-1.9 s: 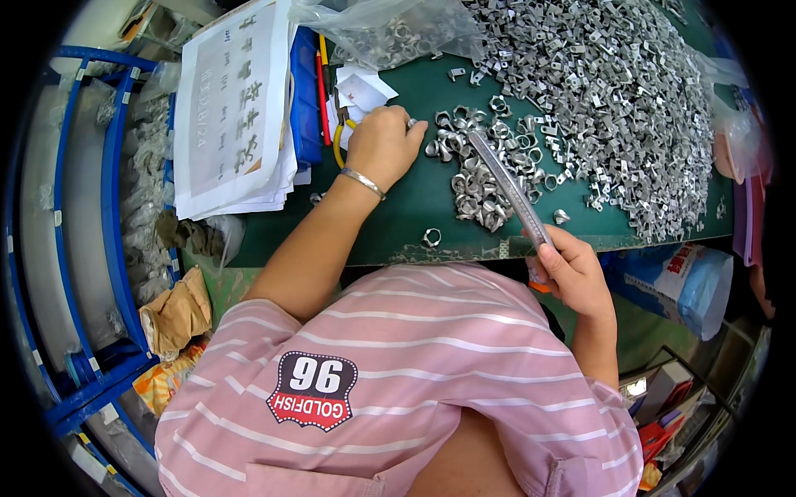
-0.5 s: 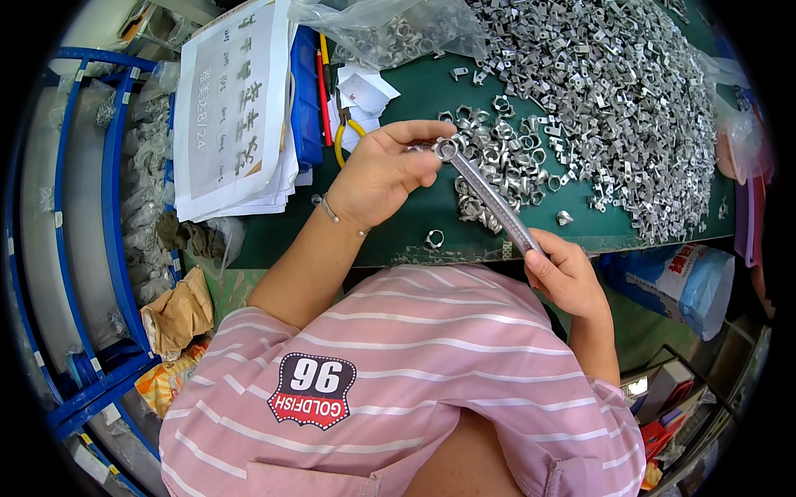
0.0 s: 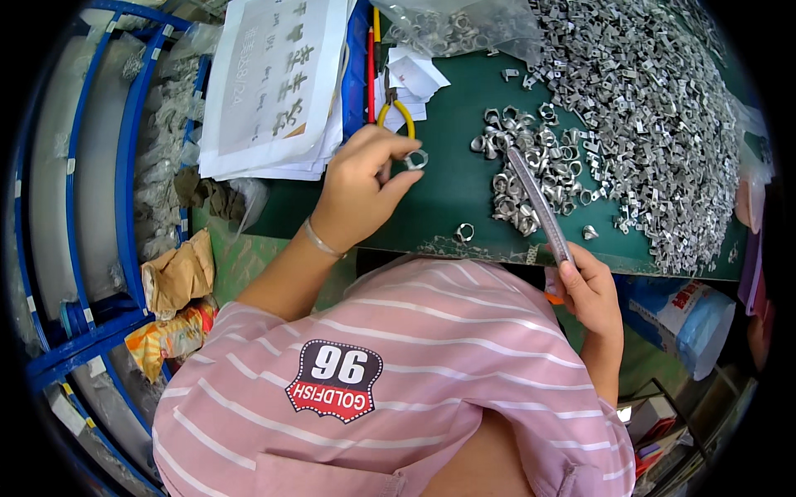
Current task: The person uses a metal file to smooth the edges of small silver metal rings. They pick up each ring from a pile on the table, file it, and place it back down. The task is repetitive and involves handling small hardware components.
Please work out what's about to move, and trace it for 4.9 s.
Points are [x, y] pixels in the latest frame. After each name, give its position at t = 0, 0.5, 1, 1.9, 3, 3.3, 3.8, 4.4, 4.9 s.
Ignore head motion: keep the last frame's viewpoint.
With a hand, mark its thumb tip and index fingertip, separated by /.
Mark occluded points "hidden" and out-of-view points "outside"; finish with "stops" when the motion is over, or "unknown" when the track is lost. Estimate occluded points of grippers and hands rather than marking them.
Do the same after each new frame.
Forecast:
tapered metal rod tool with orange handle: [542, 211] [540, 206] [545, 206] [506, 218] [545, 203] [540, 201] [532, 208] [515, 216] [512, 218]
silver ring: [418, 167] [379, 192] [464, 181] [486, 188] [448, 136] [447, 161] [443, 168] [452, 179] [458, 188]
silver ring: hidden hidden hidden hidden [478, 136] [475, 142] [470, 148] [498, 189] [499, 198]
left hand: [413, 173]/[415, 148] [396, 200]/[397, 165] [463, 188]/[475, 155] [470, 182]/[476, 155] [472, 140]/[470, 137] [455, 133]/[476, 129] [459, 135]/[481, 127] [490, 182]/[495, 174] [496, 210]/[498, 185]
right hand: [562, 264]/[549, 252] [561, 260]/[549, 251] [565, 260]/[551, 250] [532, 267]/[522, 252] [565, 255]/[548, 243] [562, 253]/[545, 243] [555, 256]/[538, 245] [543, 263]/[532, 249] [540, 265]/[528, 255]

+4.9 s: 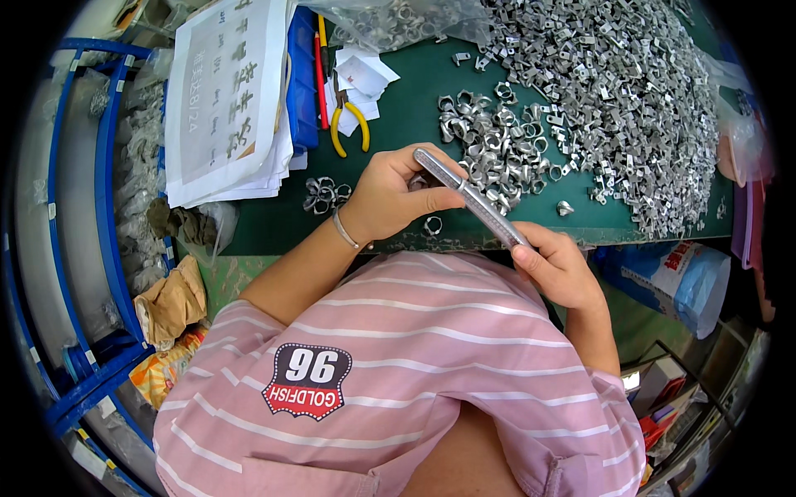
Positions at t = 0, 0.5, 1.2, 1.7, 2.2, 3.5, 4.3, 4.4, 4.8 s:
tapered metal rod tool with orange handle: [480, 205] [517, 183] [513, 184] [510, 184] [504, 188] [475, 201] [511, 181] [508, 180] [498, 187]
silver ring: [418, 183] [420, 130] [415, 152] [411, 172] [401, 153] [418, 178] hidden hidden hidden
silver ring: hidden [452, 129] [439, 156] [439, 156] [433, 147] [459, 185] hidden hidden hidden
silver ring: hidden hidden [448, 143] [448, 143] [448, 143] [448, 143] [442, 155] [441, 146] [421, 143]
left hand: [460, 200]/[459, 173] [446, 131]/[431, 134] [438, 164]/[435, 150] [438, 172]/[429, 163] [437, 163]/[430, 131] [450, 190]/[455, 163] [440, 167]/[440, 145] [432, 155]/[438, 141] [401, 122]/[429, 133]
right hand: [515, 250]/[502, 240] [543, 235]/[526, 226] [539, 235]/[522, 226] [536, 236]/[519, 225] [534, 237]/[516, 225] [513, 248]/[495, 243] [539, 232]/[519, 226] [537, 232]/[517, 227] [529, 238]/[513, 231]

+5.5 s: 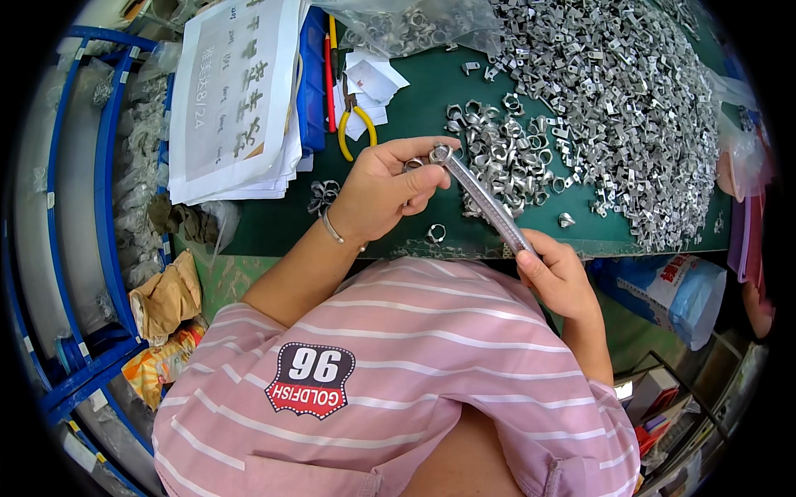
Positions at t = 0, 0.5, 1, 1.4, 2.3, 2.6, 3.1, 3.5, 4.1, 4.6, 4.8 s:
tapered metal rod tool with orange handle: [489, 207] [487, 210] [481, 211] [507, 200] [509, 195] [498, 205] [490, 202] [485, 214] [486, 212] [528, 193] [543, 196]
silver ring: [440, 154] [453, 179] [467, 193] [450, 112] hidden hidden hidden hidden hidden hidden hidden
silver ring: hidden hidden hidden hidden [435, 143] [432, 142] [442, 137] [460, 188] [469, 190] hidden hidden
left hand: [434, 166]/[451, 143] [451, 195]/[462, 170] [467, 212]/[471, 183] [432, 112]/[449, 107] [429, 135]/[447, 128] [430, 139]/[458, 139] [435, 146]/[450, 136] [459, 217]/[459, 183] [469, 212]/[468, 187] outside outside
right hand: [520, 254]/[509, 242] [519, 258]/[508, 243] [515, 259]/[502, 246] [538, 251]/[518, 240] [535, 246]/[520, 236] [525, 250]/[515, 236] [522, 253]/[513, 238] [520, 263]/[507, 249] [519, 259]/[507, 245] [553, 246]/[538, 230] [562, 249]/[546, 238]

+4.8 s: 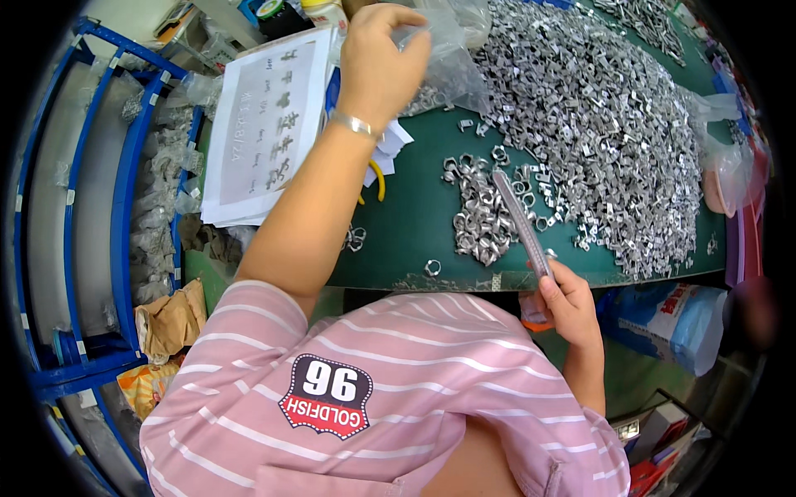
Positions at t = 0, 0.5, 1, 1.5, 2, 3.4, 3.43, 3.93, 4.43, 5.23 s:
tapered metal rod tool with orange handle: [525, 232] [516, 231] [503, 235] [475, 241] [482, 239] [498, 233] [498, 233] [478, 236] [475, 251] [520, 228]
silver ring: hidden [446, 184] [437, 186] [460, 222] [435, 169] [410, 177] [410, 177] [425, 202] [431, 223] hidden
silver ring: hidden hidden hidden hidden hidden [444, 178] [444, 178] [457, 206] [461, 232] hidden
left hand: [422, 42]/[419, 36] [438, 181]/[445, 185] [420, 179]/[439, 172] [447, 213]/[455, 200] [433, 186]/[438, 174] [441, 190]/[436, 148] [440, 191]/[437, 148] [452, 222]/[459, 191] [460, 244]/[462, 220] [453, 210]/[463, 206]
right hand: [543, 277]/[530, 270] [536, 276]/[522, 266] [523, 279]/[511, 268] [501, 282]/[492, 270] [513, 279]/[496, 273] [521, 274]/[507, 266] [520, 274]/[507, 266] [505, 280]/[494, 270] [507, 288]/[497, 279] [539, 275]/[525, 265]

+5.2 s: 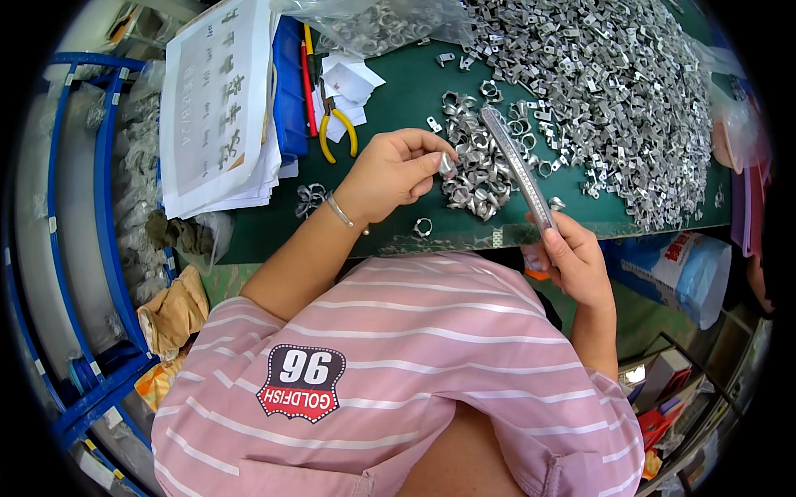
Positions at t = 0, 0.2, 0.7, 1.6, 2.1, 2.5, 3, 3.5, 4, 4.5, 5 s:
tapered metal rod tool with orange handle: [522, 175] [514, 180] [493, 194] [480, 193] [482, 188] [519, 177] [511, 179] [508, 178] [501, 184] [487, 195] [471, 204]
silver ring: [446, 164] [432, 145] [429, 140] [459, 168] [466, 171] hidden hidden hidden hidden hidden hidden
silver ring: hidden hidden hidden hidden hidden hidden [447, 162] [421, 135] [427, 140] [433, 141] [454, 186]
left hand: [442, 159]/[453, 154] [426, 140]/[445, 139] [412, 127]/[432, 125] [456, 184]/[459, 160] [461, 178]/[464, 162] [431, 153]/[423, 152] [441, 167]/[434, 160] [402, 121]/[428, 114] [421, 149]/[420, 112] [429, 156]/[421, 123] [451, 208]/[452, 179]
right hand: [548, 231]/[530, 217] [541, 230]/[524, 219] [523, 242]/[511, 231] [514, 242]/[502, 230] [518, 240]/[504, 225] [547, 229]/[533, 215] [540, 227]/[526, 212] [537, 227]/[523, 212] [531, 234]/[517, 218] [518, 241]/[508, 224] [507, 245]/[493, 232]

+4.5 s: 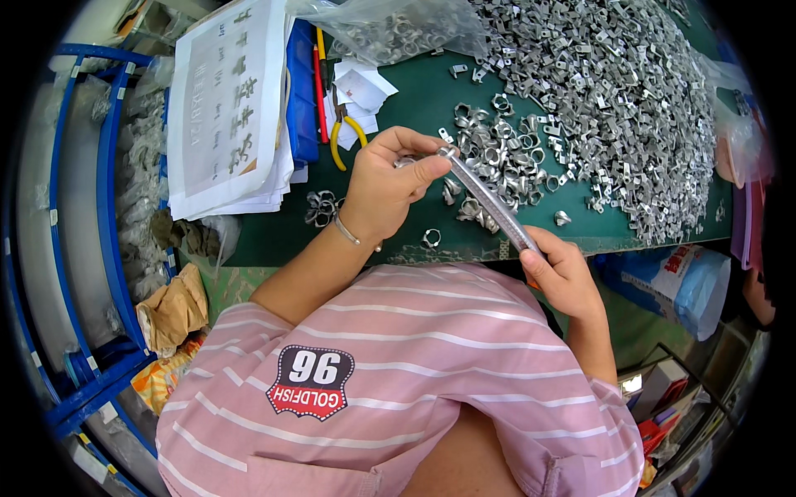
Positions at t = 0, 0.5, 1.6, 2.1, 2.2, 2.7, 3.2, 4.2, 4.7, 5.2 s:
tapered metal rod tool with orange handle: [495, 207] [479, 216] [524, 184] [522, 188] [522, 188] [517, 190] [504, 200] [504, 197] [518, 199] [512, 193]
silver ring: [445, 153] [464, 198] hidden hidden hidden hidden hidden hidden hidden hidden
silver ring: hidden hidden [444, 175] [443, 169] [443, 169] [442, 153] [436, 141] hidden hidden hidden
silver ring: [448, 195] [448, 195] [448, 195] [448, 195] [448, 195] [448, 195] [448, 195] [448, 195] [449, 183] [434, 155]
left hand: [441, 168]/[433, 133] [461, 220]/[463, 191] [437, 174]/[443, 164] [430, 156]/[432, 144] [437, 162]/[439, 150] [433, 145]/[434, 146] [421, 130]/[448, 128] [334, 190]/[332, 187] [455, 184]/[445, 179] [421, 154]/[434, 153]
right hand: [524, 253]/[514, 236] [514, 257]/[500, 243] [548, 238]/[533, 223] [548, 235]/[530, 222] [547, 234]/[529, 222] [541, 241]/[526, 228] [530, 245]/[518, 230] [532, 246]/[519, 233] [541, 250]/[529, 236] [537, 243]/[524, 230]

